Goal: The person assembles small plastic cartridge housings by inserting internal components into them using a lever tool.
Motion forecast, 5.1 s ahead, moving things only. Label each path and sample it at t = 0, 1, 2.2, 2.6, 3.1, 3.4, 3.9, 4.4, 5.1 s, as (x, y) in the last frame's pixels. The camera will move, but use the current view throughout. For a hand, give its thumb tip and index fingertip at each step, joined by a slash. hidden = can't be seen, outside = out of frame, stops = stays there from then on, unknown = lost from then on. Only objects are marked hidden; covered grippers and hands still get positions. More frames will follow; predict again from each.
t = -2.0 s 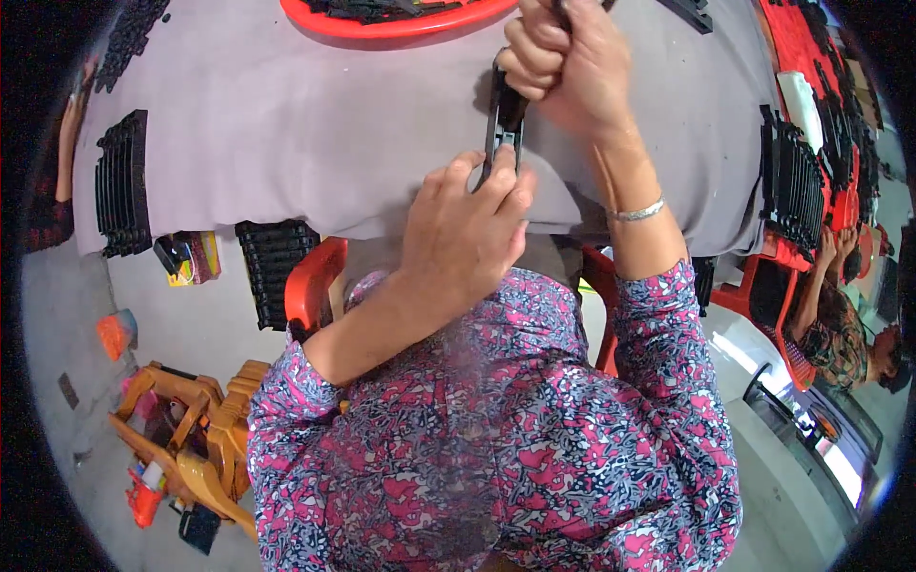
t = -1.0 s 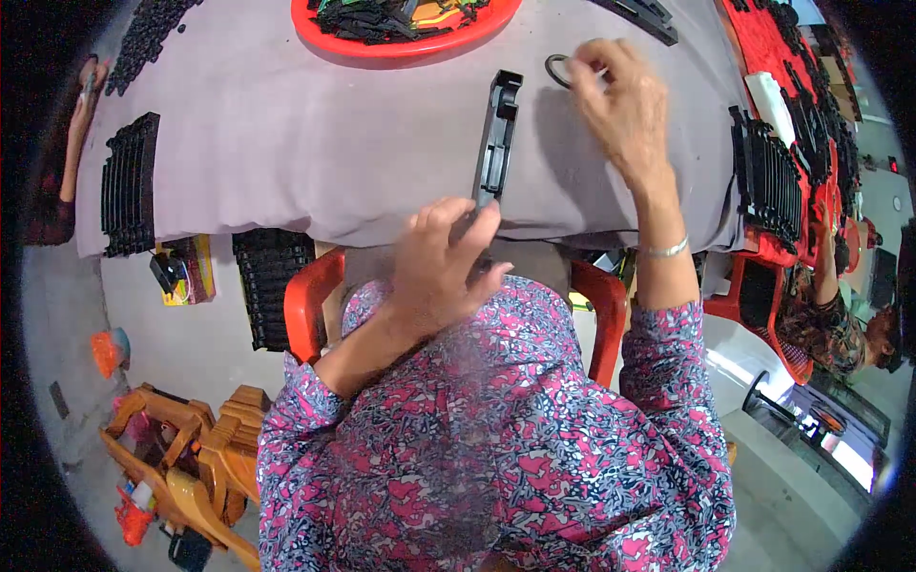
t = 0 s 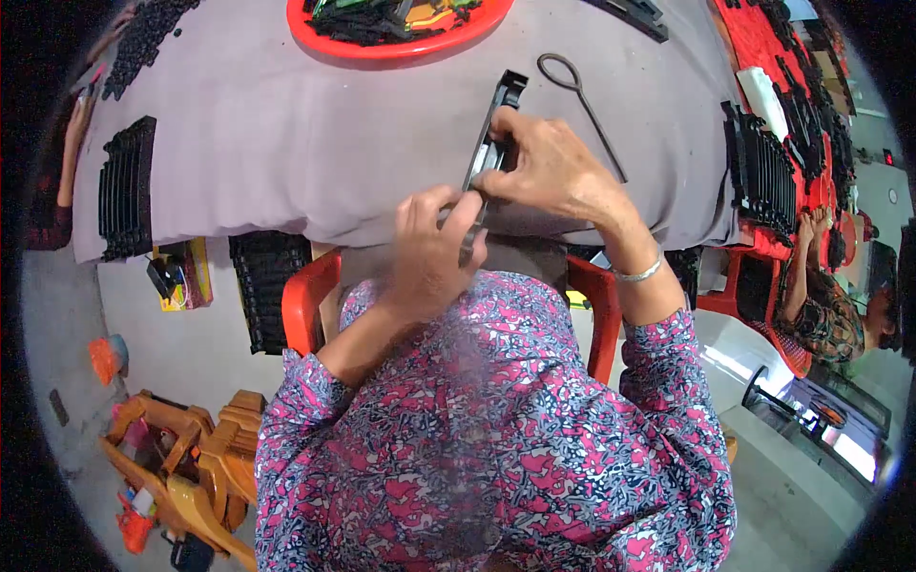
black plastic cartridge housing: (490, 154) (460, 145) (196, 149) (186, 156) stops
black plastic cartridge housing: (628, 13) (628, 13) (619, 35) (502, 115) (460, 152) (474, 147) (462, 150) (454, 138) (480, 156)
left hand: (480, 238)/(474, 194) (458, 226)/(451, 186) (197, 198)/(173, 186) (187, 205)/(144, 206) (443, 184)/(434, 140) (448, 179)/(440, 146) (450, 179)/(446, 147) (438, 183)/(432, 147) (465, 248)/(459, 162)
right hand: (492, 169)/(507, 144) (468, 170)/(479, 128) (631, 67)/(641, 61) (547, 150)/(543, 133) (511, 164)/(507, 155) (519, 40)/(516, 32) outside outside (470, 3)/outside

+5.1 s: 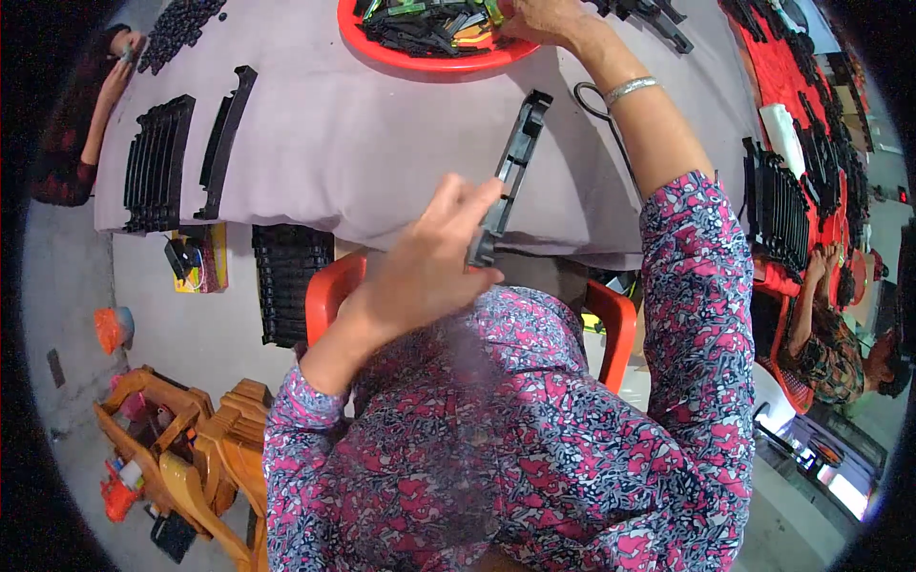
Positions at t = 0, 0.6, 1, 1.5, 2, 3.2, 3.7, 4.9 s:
black plastic cartridge housing: (510, 176) (515, 183) (526, 192) (518, 191) (529, 192) (526, 194) (524, 193) (533, 194)
translucent green plastic insert: hidden hidden hidden (515, 28) (566, 159) (533, 187) (530, 187) (539, 187)
left hand: (486, 261)/(486, 179) (520, 175)/(544, 166) (500, 200)/(518, 180) (470, 205)/(474, 173) (497, 209)/(496, 176) (496, 214)/(508, 176) (508, 188)/(508, 159) (519, 190)/(532, 164)
right hand: (503, 23)/(511, 14) (508, 27)/(505, 25) (518, 30)/(517, 27) (537, 29)/(524, 19) (566, 161)/(556, 143) (553, 184)/(545, 167) (544, 213)/(544, 175) (546, 209)/(552, 178)

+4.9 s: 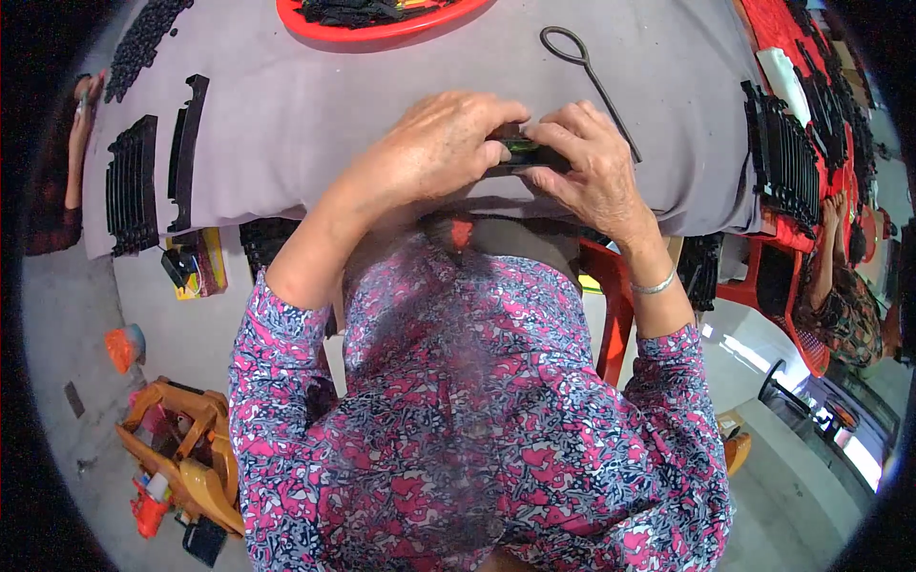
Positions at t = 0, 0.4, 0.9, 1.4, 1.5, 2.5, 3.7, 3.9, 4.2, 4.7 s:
black plastic cartridge housing: (512, 154) (520, 155) (521, 153) (524, 153) (524, 152) (534, 148) (535, 146) (535, 144) (530, 144) (526, 148)
metal lever tool with loop handle: (597, 84) (597, 84) (597, 84) (597, 84) (597, 84) (597, 85) (642, 107) (623, 111) (642, 110) (592, 113)
left hand: (496, 151)/(510, 123) (496, 152)/(524, 100) (495, 143)/(524, 82) (499, 146)/(528, 82) (500, 146)/(528, 82) (501, 167)/(514, 124) stops
right hand: (530, 170)/(532, 135) (539, 167)/(516, 118) (534, 165)/(516, 118) (538, 167)/(519, 120) (538, 167)/(517, 116) (575, 60)/(580, 46) (698, 48)/(662, 104) (671, 58)/(645, 110) (689, 53)/(662, 112) (619, 53)/(612, 117)

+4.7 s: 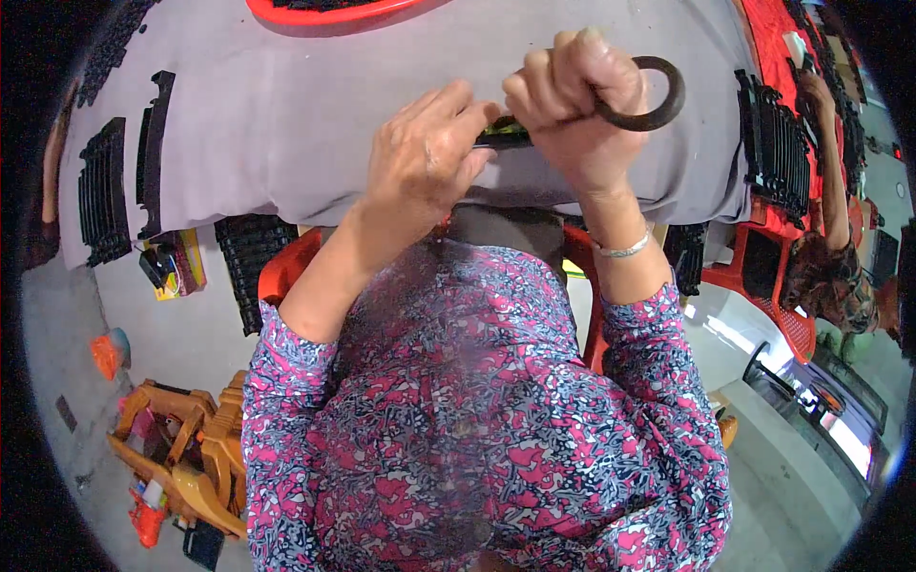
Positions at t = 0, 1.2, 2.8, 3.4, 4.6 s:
black plastic cartridge housing: (512, 136) (501, 130) (479, 145) (479, 145) (477, 136)
metal lever tool with loop handle: (587, 100) (642, 35) hidden (573, 56) (573, 56)
translucent green plastic insert: (502, 124) (480, 126) (474, 141) (474, 141) (482, 130)
small flat black strip: hidden hidden (428, 21) (475, 82) (498, 127)
left hand: (482, 155)/(494, 115) (459, 152)/(469, 114) (387, 88)/(373, 56) (453, 110)/(454, 79) (453, 159)/(447, 126)
right hand: (620, 38)/(606, 105) outside/(677, 14) (450, 18)/outside (482, 100)/(493, 71) (510, 123)/(513, 125)

